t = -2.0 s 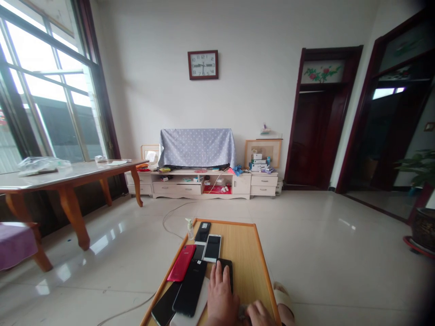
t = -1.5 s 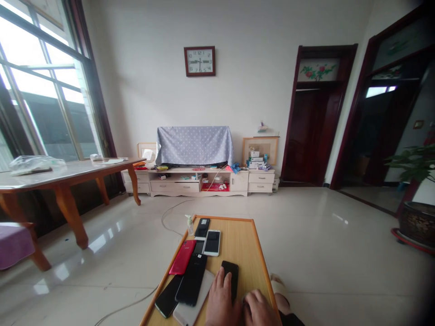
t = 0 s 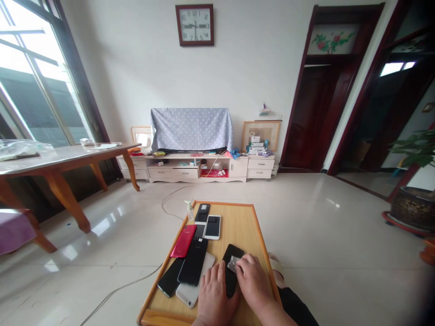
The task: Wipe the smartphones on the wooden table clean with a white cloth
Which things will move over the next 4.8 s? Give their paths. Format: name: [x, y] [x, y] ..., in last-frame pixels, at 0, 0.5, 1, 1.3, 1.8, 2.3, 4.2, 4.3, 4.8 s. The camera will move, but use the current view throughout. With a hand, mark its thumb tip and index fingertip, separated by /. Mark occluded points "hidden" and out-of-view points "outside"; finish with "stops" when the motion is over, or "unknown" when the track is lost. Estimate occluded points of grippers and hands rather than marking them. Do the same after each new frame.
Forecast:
black smartphone: [231, 267] [230, 265] [229, 263] [225, 260] stops
white cloth: [234, 264] [235, 254] [235, 253] [228, 248] stops
small clear spray bottle: [190, 213] [190, 213] [190, 213] [190, 213] [190, 213] [188, 207] [233, 269] [235, 271] [239, 269]
right hand: [241, 266]/[237, 269] [234, 259]/[230, 262] [233, 269]/[224, 261] [227, 258]/[221, 245] [240, 247]/[240, 238] [237, 242]/[239, 234] [230, 279]/[235, 256] [231, 277]/[240, 251] [234, 270]/[243, 247]

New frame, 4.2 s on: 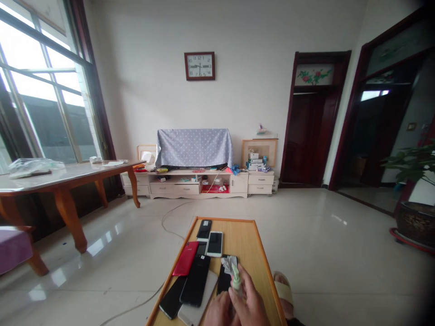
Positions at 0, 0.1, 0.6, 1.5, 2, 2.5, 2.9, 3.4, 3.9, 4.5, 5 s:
small clear spray bottle: [237, 283] [238, 283] [242, 281] [246, 275] [246, 274] [240, 276] [238, 275] [237, 277] stops
left hand: [242, 306]/[240, 306] [243, 307]/[242, 303] [246, 308]/[244, 298] [237, 275]/[233, 262] [232, 278]/[225, 263] [239, 296]/[229, 272] stops
right hand: [234, 290]/[238, 268] [234, 287]/[242, 262] [237, 281]/[245, 259] [240, 267]/[243, 254] [243, 266]/[245, 252] [234, 269]/[235, 258] [233, 268]/[234, 259] [231, 269]/[231, 262] stops

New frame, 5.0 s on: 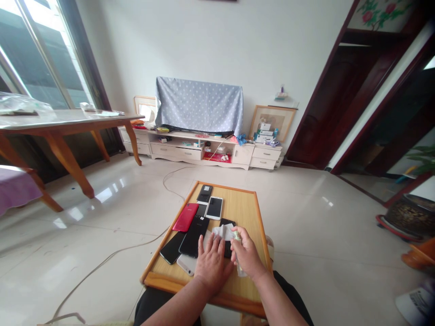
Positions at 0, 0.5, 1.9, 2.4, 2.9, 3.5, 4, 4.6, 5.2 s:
white cloth: [224, 233] [224, 233] hidden [211, 231] [211, 231] [211, 231] [224, 232] [234, 235] [223, 244]
small clear spray bottle: [238, 248] [235, 245] hidden [198, 194] [192, 191] stops
left hand: [235, 261]/[227, 240] [233, 261]/[228, 240] [207, 253]/[204, 236] [210, 249]/[203, 236] [197, 239]/[202, 235] [209, 247]/[204, 235] [214, 257]/[216, 246] [223, 242]/[219, 233] [224, 244]/[226, 238]

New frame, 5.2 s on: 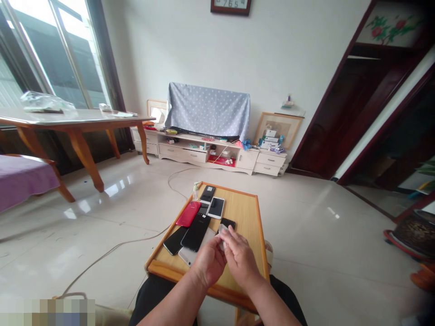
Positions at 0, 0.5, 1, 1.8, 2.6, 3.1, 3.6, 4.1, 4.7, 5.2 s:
white cloth: [222, 237] [223, 239] [230, 253] [245, 239] [228, 222] [226, 226] [229, 213] [234, 220] [228, 224] [234, 229]
left hand: [223, 236]/[225, 231] [218, 237]/[222, 232] [223, 248]/[225, 246] [231, 250]/[223, 232] [226, 252]/[222, 235] [226, 250]/[224, 235] [226, 251]/[226, 236] [226, 247]/[224, 232] [225, 243]/[223, 228] [229, 247]/[224, 229]
right hand: [229, 243]/[223, 231] [235, 238]/[233, 227] [238, 244]/[236, 245] [248, 234]/[245, 236] [233, 226]/[227, 227] [231, 231]/[225, 224] [229, 215]/[226, 215] [235, 221]/[233, 217] [230, 230]/[227, 221] [243, 222]/[240, 219]

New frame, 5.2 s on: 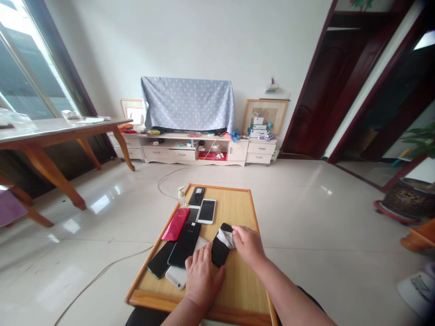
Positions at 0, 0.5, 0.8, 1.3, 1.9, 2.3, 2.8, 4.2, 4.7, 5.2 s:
white cloth: [226, 238] [227, 239] [226, 240] [225, 236] [219, 237] [214, 245] [225, 231] [227, 231] [227, 228] [224, 227]
right hand: [234, 233]/[230, 227] [235, 234]/[232, 236] [231, 243]/[227, 232] [223, 257]/[219, 241] [221, 249]/[215, 237] [217, 262]/[209, 246] [224, 249]/[218, 238] [228, 239]/[224, 241] [229, 239]/[221, 236] [228, 246]/[219, 232]

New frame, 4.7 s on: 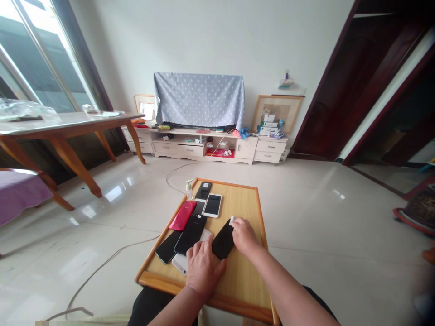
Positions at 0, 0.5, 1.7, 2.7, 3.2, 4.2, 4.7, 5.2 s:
white cloth: [232, 221] [229, 219] [232, 228] [214, 241] [216, 237] [232, 222] [234, 231] [234, 233]
right hand: [234, 232]/[226, 228] [233, 238]/[224, 224] [232, 241]/[228, 231] [220, 254]/[213, 243] [223, 245]/[215, 234] [234, 236]/[228, 222] [235, 249]/[232, 232] [236, 251]/[232, 235]

